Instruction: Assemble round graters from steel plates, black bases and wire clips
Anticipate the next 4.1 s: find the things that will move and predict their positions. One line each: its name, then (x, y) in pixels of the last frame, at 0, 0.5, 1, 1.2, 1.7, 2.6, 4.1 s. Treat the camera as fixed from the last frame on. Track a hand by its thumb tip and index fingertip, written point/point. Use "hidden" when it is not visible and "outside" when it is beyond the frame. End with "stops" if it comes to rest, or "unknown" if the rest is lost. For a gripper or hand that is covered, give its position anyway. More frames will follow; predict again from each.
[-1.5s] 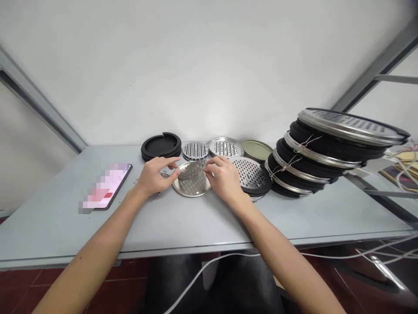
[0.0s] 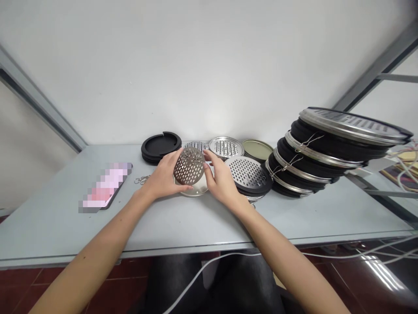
perforated steel grater disc: (189, 167) (191, 166) (195, 171) (194, 174) (193, 180) (193, 183) (191, 184)
left hand: (192, 188)/(185, 147) (192, 190)/(186, 149) (188, 192)/(184, 153) (184, 191)/(182, 155) (181, 200)/(184, 159) (182, 204)/(189, 172) (183, 204)/(186, 181)
right hand: (206, 165)/(202, 151) (207, 164)/(203, 152) (214, 164)/(203, 155) (212, 166)/(200, 157) (210, 171)/(198, 163) (197, 176)/(206, 176) (197, 176)/(199, 175)

